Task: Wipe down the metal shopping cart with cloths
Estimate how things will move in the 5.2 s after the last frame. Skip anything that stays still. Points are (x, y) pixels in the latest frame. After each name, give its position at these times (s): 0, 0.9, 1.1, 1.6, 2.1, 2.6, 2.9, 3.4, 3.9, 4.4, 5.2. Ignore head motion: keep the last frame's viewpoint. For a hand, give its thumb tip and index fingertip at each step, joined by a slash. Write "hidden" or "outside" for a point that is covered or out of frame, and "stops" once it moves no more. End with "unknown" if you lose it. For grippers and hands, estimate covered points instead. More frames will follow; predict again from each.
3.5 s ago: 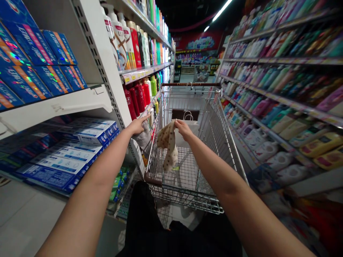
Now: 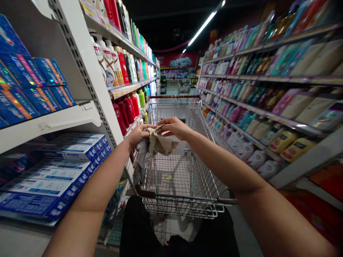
cream dotted cloth: (162, 141) (157, 133) (158, 139) (153, 144) (151, 141) (165, 146) (171, 150) (171, 151) (169, 167) hidden hidden
gray cloth: (140, 153) (146, 151) (147, 152) (147, 156) (144, 154) (136, 150) (137, 145) (154, 151) (154, 157) (154, 139) (159, 151)
left hand: (151, 134)/(155, 129) (152, 139)/(150, 131) (153, 149)/(150, 147) (145, 139)/(142, 138) (144, 137)/(141, 134) (141, 140)/(142, 128) (136, 129)/(147, 114) (149, 120)/(162, 111) (141, 131)/(149, 138) (146, 146)/(138, 127) (152, 150)/(146, 139)
right hand: (158, 130)/(158, 127) (164, 137)/(166, 139) (165, 148)/(163, 149) (159, 153)/(161, 145) (166, 156)/(162, 142) (167, 140)/(170, 128) (172, 144)/(168, 140) (164, 142)/(159, 138) (158, 142)/(159, 146) (158, 147)/(161, 142) (160, 144)/(161, 139)

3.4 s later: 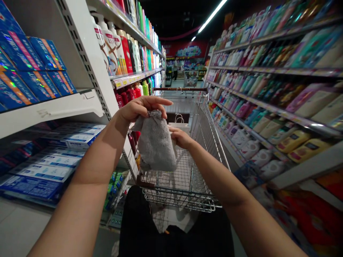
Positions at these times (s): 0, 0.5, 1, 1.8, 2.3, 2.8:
cream dotted cloth: (174, 145) (171, 161) hidden hidden (171, 166) (169, 159)
gray cloth: (156, 143) (156, 150) (156, 132) (161, 145) (154, 151) (136, 145)
left hand: (152, 112)/(165, 103) (143, 123)/(151, 131) (148, 138)/(140, 120) (154, 143)/(148, 132) (151, 139)/(148, 138) (140, 134)/(147, 127)
right hand: (167, 135)/(162, 132) (160, 136)/(161, 140) (160, 140)/(163, 135) (162, 138)/(163, 132) (157, 145)/(159, 148) (160, 144)/(162, 149)

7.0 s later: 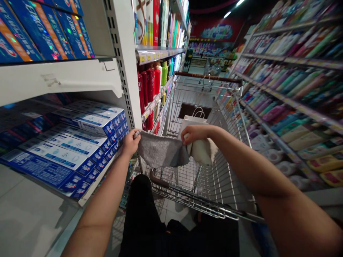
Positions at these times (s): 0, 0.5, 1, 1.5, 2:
cream dotted cloth: (203, 151) (185, 150) (172, 150) (177, 151) (182, 151)
left hand: (141, 136)/(142, 133) (149, 147)/(148, 152) (155, 162)/(153, 160) (153, 153)/(155, 151) (153, 140)/(153, 139)

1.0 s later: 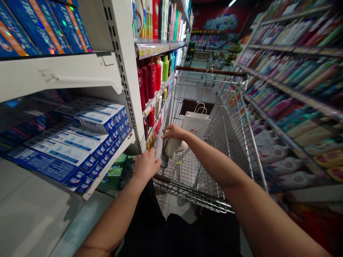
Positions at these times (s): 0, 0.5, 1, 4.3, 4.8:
cream dotted cloth: (174, 146) (179, 147) (184, 148) (170, 124) (169, 117)
gray cloth: (160, 148) (162, 143) (161, 141) (162, 128) (160, 130)
left hand: (156, 158)/(155, 157) (155, 150)/(157, 148) (155, 137)/(155, 136) (167, 131)/(165, 128) (164, 135)/(163, 131)
right hand: (160, 139)/(163, 136) (165, 133)/(169, 133) (171, 132)/(176, 134) (166, 127)/(163, 125) unknown

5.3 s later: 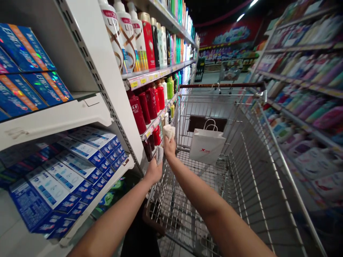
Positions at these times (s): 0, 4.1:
cream dotted cloth: (168, 133) (171, 152)
right hand: (165, 135)/(165, 131) (169, 153)/(168, 146)

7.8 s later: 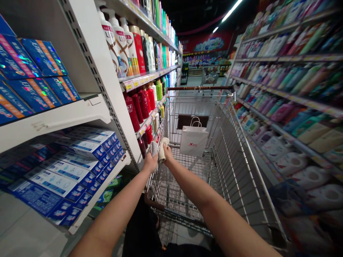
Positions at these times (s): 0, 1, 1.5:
cream dotted cloth: (163, 148) (164, 145) (166, 140)
right hand: (162, 143)/(162, 146) (161, 142)/(161, 143) (166, 136)/(167, 135)

